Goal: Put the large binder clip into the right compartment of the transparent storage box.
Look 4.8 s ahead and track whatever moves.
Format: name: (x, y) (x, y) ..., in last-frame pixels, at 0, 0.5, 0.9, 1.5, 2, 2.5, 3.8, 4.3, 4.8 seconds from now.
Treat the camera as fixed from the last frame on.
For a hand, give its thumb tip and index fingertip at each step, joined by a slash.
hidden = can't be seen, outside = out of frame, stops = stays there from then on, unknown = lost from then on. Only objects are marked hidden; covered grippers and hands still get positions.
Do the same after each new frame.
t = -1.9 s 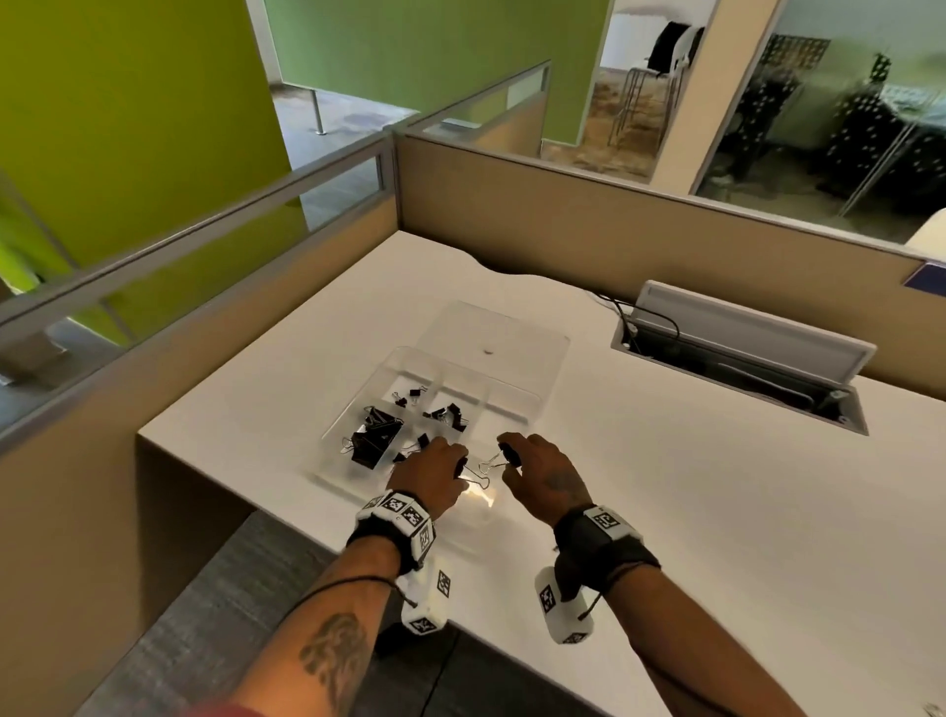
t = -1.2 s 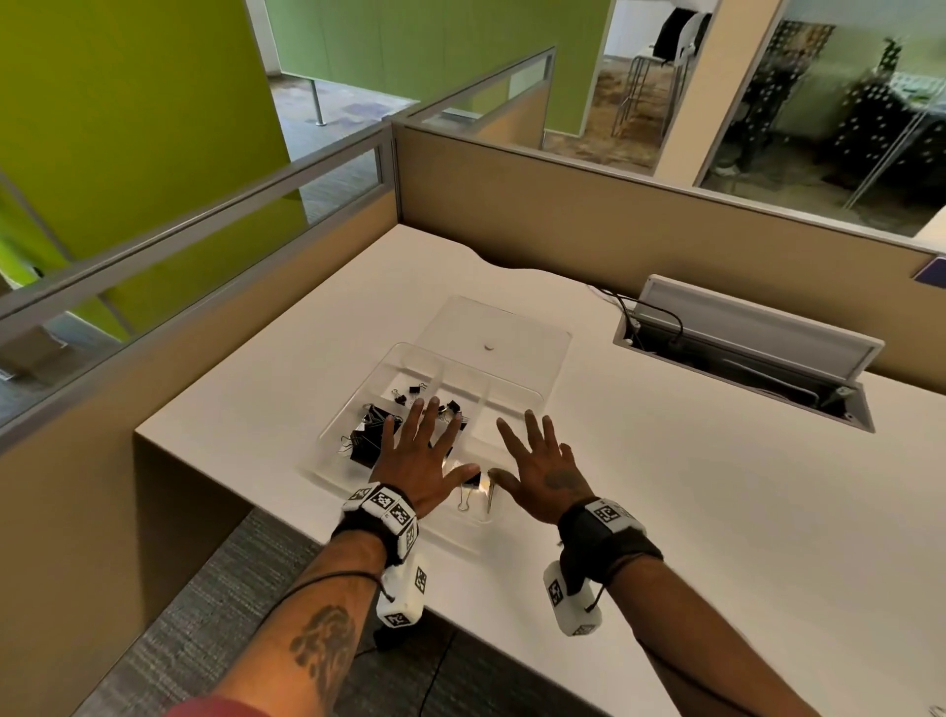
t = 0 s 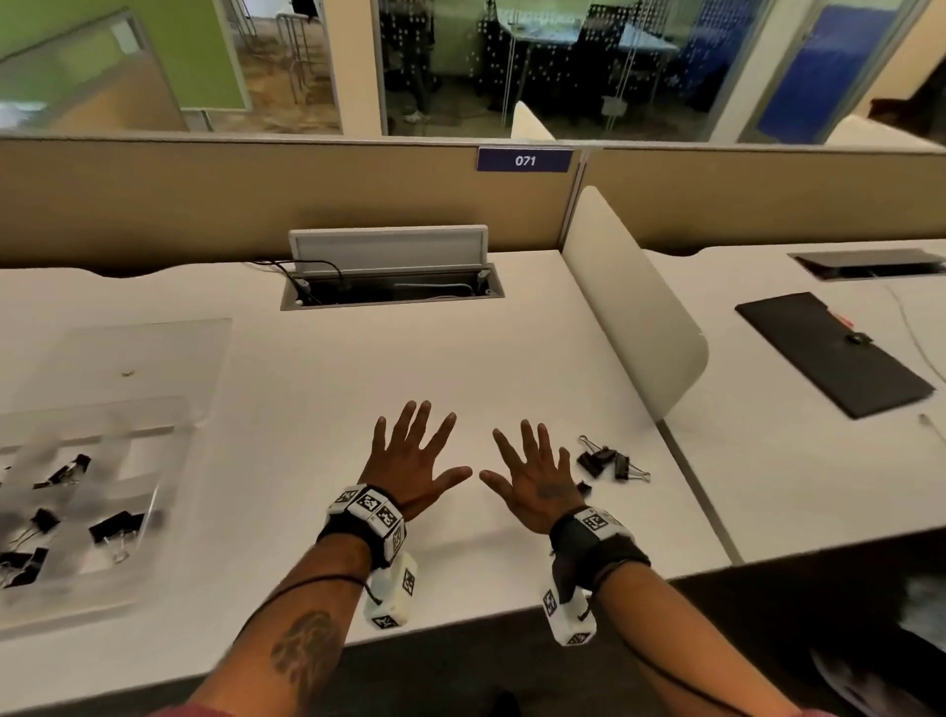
large black binder clip: (582, 489) (582, 489) (582, 489) (588, 490) (567, 464) (415, 454) outside outside hidden
large black binder clip: (590, 464) (590, 464) (594, 466) (595, 472) (599, 438) (457, 441) (122, 509) (91, 529) hidden
left hand: (466, 467)/(450, 411) (575, 481)/(548, 431) (576, 511)/(570, 463) (575, 511)/(587, 481) (575, 484)/(556, 460) (425, 463)/(407, 440) (67, 518)/(32, 484) (40, 546)/(9, 492) (189, 518)/(188, 452)
right hand: (486, 473)/(499, 431) (609, 474)/(596, 443) (617, 476)/(599, 451) (616, 482)/(602, 466) (601, 452)/(593, 438) (449, 458)/(443, 437) (122, 521)/(119, 501) (99, 531)/(112, 472) (251, 516)/(271, 456)

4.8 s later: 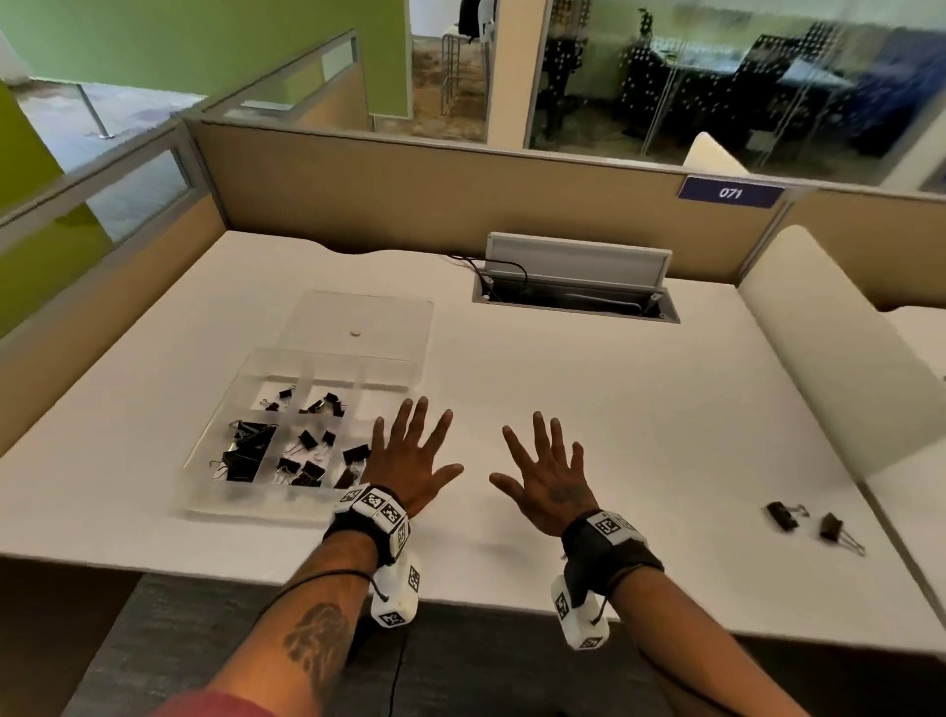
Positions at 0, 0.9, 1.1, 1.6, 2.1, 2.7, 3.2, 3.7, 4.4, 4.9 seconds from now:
large black binder clip: (782, 516) (782, 516) (782, 516) (790, 524) (759, 502) (521, 458) (367, 460) (373, 454) hidden hidden
large black binder clip: (832, 528) (832, 528) (832, 528) (842, 527) (802, 503) (563, 453) (417, 465) (414, 438) hidden hidden
left hand: (459, 464)/(446, 409) (811, 505)/(773, 450) (837, 517)/(794, 464) (812, 552)/(798, 507) (766, 508)/(751, 494) (526, 467)/(515, 440) (369, 473)/(357, 454) (377, 454)/(361, 437) (327, 407)/(297, 372) (290, 336)/(281, 304)
right hand: (497, 475)/(509, 428) (796, 534)/(801, 497) (819, 541)/(821, 504) (843, 529)/(840, 517) (799, 505)/(798, 496) (553, 467)/(553, 452) (410, 481)/(413, 465) (406, 448)/(408, 435) (346, 435)/(346, 384) (348, 344)/(365, 309)

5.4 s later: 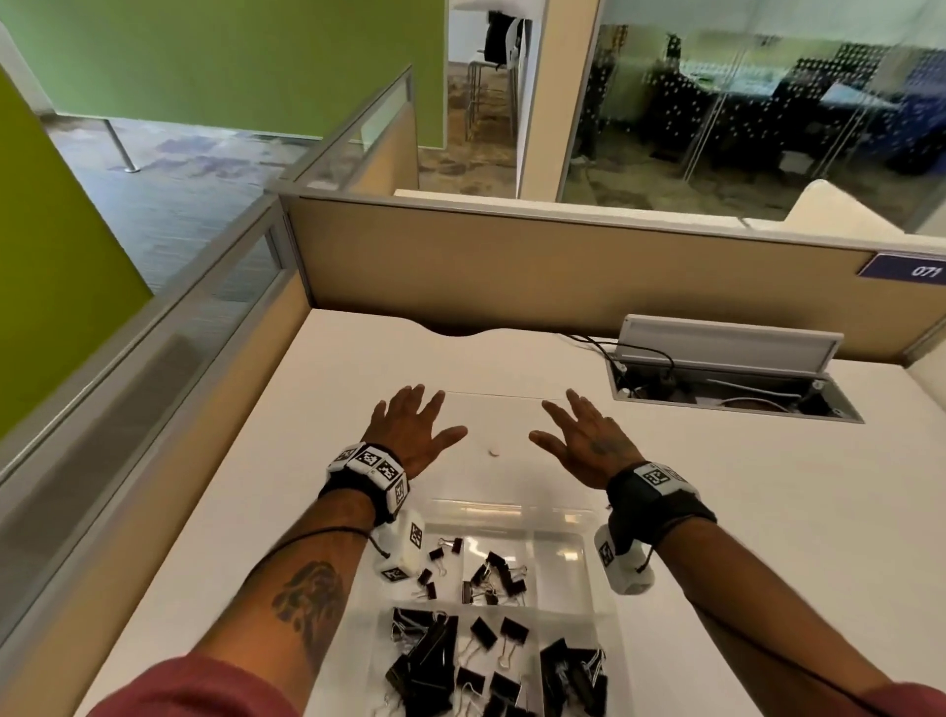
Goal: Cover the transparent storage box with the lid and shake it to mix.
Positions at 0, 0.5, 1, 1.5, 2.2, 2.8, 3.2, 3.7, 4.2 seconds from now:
clear plastic lid: (494, 451) (495, 451) (493, 451) (499, 400) (498, 474) (491, 586) (497, 601) stops
left hand: (459, 427)/(437, 392) (436, 407)/(403, 435) (441, 408)/(412, 435) (413, 320)/(411, 378) (384, 504)/(369, 473) (379, 623)/(368, 580) (383, 633)/(375, 585) (371, 633)/(366, 642) (370, 632)/(380, 638)
right hand: (537, 435)/(548, 402) (556, 432)/(583, 437) (559, 420)/(578, 449) (607, 351)/(594, 403) (625, 499)/(632, 482) (609, 630)/(621, 596) (617, 644)/(623, 612) (625, 641)/(618, 620) (624, 638)/(611, 627)

